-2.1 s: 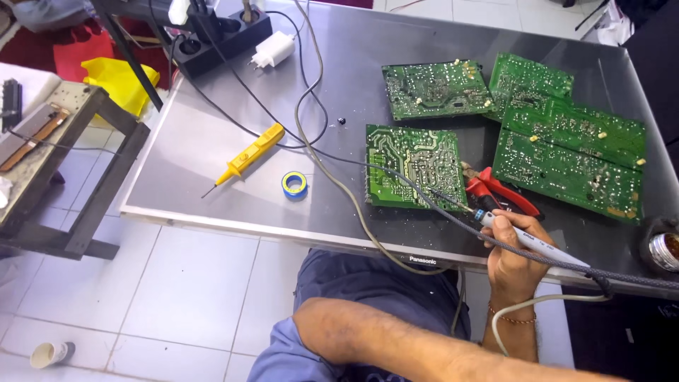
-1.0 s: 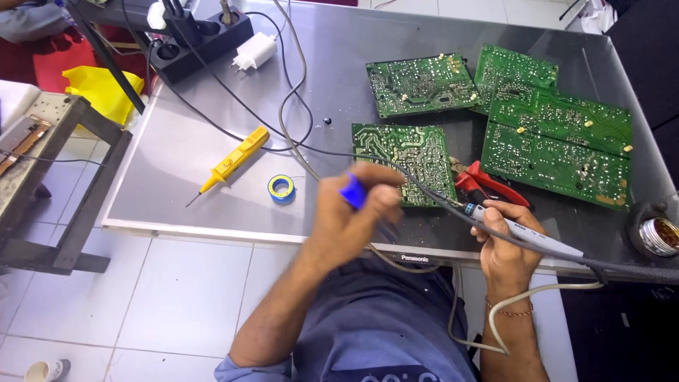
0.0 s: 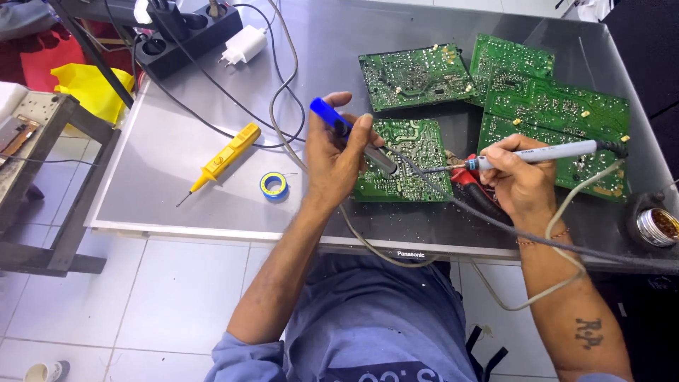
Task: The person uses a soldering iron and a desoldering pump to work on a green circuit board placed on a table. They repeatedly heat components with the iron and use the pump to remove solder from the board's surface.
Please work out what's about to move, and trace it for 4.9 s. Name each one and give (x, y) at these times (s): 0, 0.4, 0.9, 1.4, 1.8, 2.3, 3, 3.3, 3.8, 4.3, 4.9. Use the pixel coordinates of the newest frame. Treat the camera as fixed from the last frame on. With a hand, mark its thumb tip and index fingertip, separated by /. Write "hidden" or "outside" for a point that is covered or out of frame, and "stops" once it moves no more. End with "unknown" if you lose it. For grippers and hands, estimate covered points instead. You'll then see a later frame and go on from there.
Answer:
grey-blue soldering iron: (525, 156) (514, 160) stops
blue and grey desoldering pump: (354, 138) (355, 136) (351, 138) (353, 140) (352, 139) (352, 141) (355, 139) (330, 135) (356, 141) (362, 141) (362, 143)
left hand: (367, 118)/(350, 100) (370, 124)/(345, 97) (367, 126)/(341, 100) (368, 127)/(344, 102) (368, 128)/(342, 101) (367, 129)/(342, 104) (371, 132)/(345, 99) (346, 126)/(323, 93) (373, 140)/(355, 119) stops
right hand: (490, 152)/(488, 152) (484, 152)/(479, 153) (473, 153)/(470, 153) stops

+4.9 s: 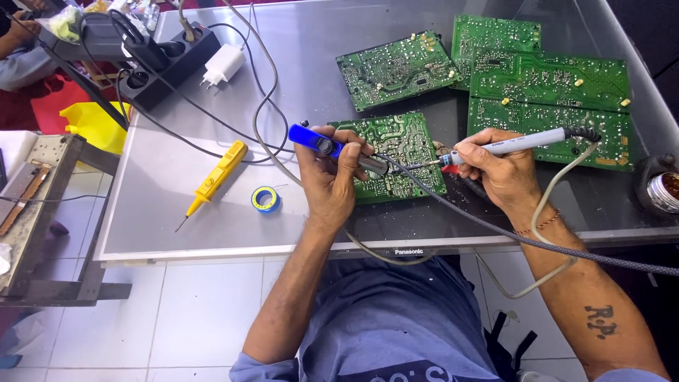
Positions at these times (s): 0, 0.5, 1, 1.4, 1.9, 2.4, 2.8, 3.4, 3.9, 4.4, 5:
grey-blue soldering iron: (498, 147) (497, 147) (502, 145) (499, 146) (498, 147) (497, 145) (500, 133) (487, 115) (492, 112) (487, 112) (496, 108)
blue and grey desoldering pump: (338, 151) (339, 150) (315, 150) (332, 153) (338, 151) (336, 148) (337, 135) (335, 107) stops
left hand: (353, 146)/(332, 128) (354, 146)/(333, 129) (311, 143)/(294, 128) (340, 146)/(318, 128) (350, 147)/(326, 128) (349, 144)/(325, 125) (347, 127)/(329, 107) (337, 87)/(328, 75) (351, 93)/(325, 76) (345, 91)/(320, 75) (352, 94)/(328, 77)
right hand: (460, 144)/(459, 145) (459, 145)/(458, 145) (465, 141)/(462, 141) (460, 143)/(459, 144) (458, 143)/(458, 143) (459, 139)/(458, 141) (462, 128)/(462, 128) (449, 113)/(448, 114) (457, 103)/(457, 107) (450, 103)/(453, 106) (461, 96)/(460, 101)

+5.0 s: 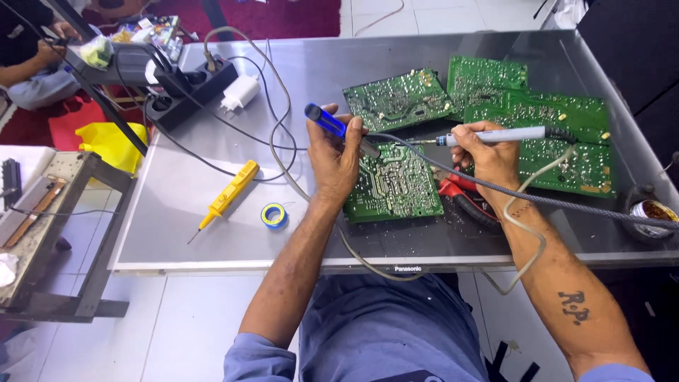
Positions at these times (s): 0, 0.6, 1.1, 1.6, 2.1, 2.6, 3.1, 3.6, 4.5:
grey-blue soldering iron: (487, 137) (492, 145) (489, 147) (490, 150) (495, 147) (494, 145) (495, 153) (493, 148) (490, 146)
right hand: (455, 126)/(455, 129) (455, 129)/(465, 115) (456, 130)/(464, 121) (460, 129)/(465, 126) (465, 127)/(471, 120) (465, 127)/(472, 118) (472, 127)/(474, 115) (473, 127)/(470, 115) (468, 129)/(466, 116)

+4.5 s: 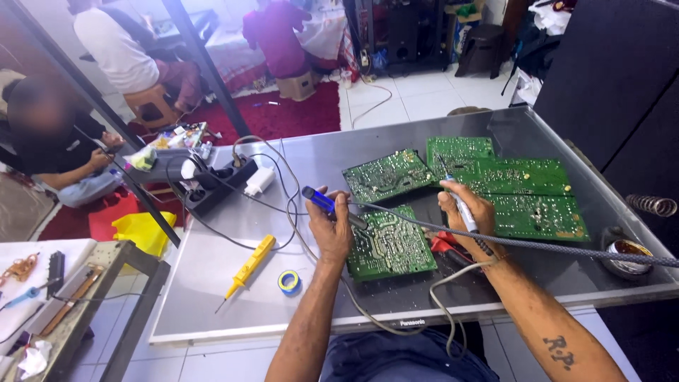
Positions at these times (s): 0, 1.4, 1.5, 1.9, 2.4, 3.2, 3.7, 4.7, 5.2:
grey-blue soldering iron: (462, 205) (459, 208) (458, 207) (458, 209) (458, 209) (455, 208) (469, 186) (465, 186) (462, 188)
blue and grey desoldering pump: (335, 209) (338, 209) (337, 209) (337, 210) (336, 209) (343, 263) (340, 249) (346, 196) (343, 194)
left hand: (345, 196)/(329, 187) (347, 197)/(332, 188) (347, 197)/(332, 188) (348, 199)/(333, 190) (345, 198)/(330, 188) (350, 255)/(332, 245) (341, 241)/(326, 238) (355, 188)/(344, 183) (351, 186)/(340, 181)

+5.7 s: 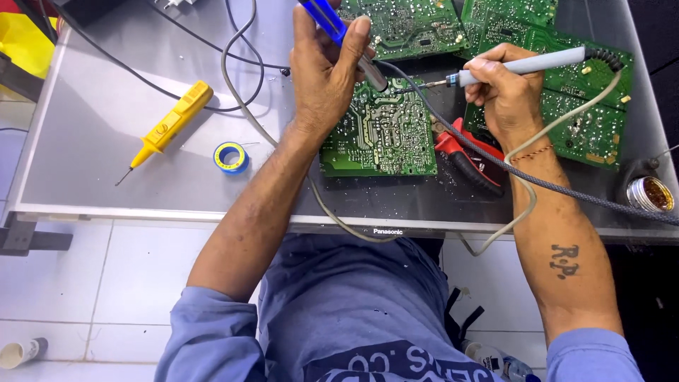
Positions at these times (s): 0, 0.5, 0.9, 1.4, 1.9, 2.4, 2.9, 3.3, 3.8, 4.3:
blue and grey desoldering pump: (344, 37) (350, 39) (352, 39) (354, 40) (354, 40) (334, 32) (294, 13) outside outside (370, 24)
left hand: (363, 25)/(342, 13) (369, 29)/(346, 20) (371, 31)/(348, 24) (378, 32)/(354, 13) (377, 32)/(354, 13) (348, 8)/outside outside outside outside outside

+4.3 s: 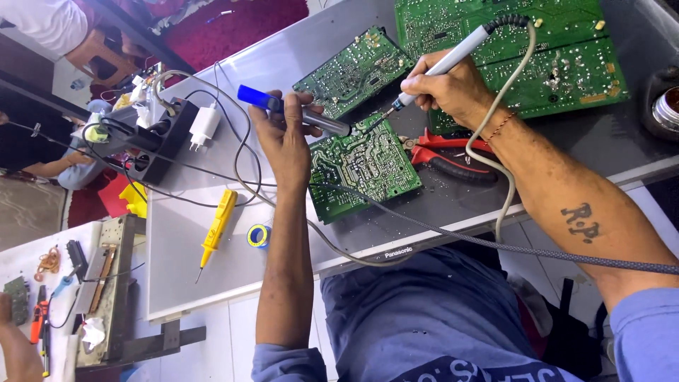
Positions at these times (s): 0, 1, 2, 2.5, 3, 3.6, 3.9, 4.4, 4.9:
blue and grey desoldering pump: (295, 111) (300, 117) (301, 118) (288, 119) (286, 120) (292, 121) (292, 120) (281, 119) (203, 134)
left hand: (288, 97)/(281, 97) (294, 104)/(285, 106) (294, 104)/(286, 105) (280, 108)/(271, 107) (277, 107)/(269, 105) (286, 106)/(274, 103) (286, 106)/(274, 103) (273, 106)/(258, 98) (119, 119)/(199, 117)

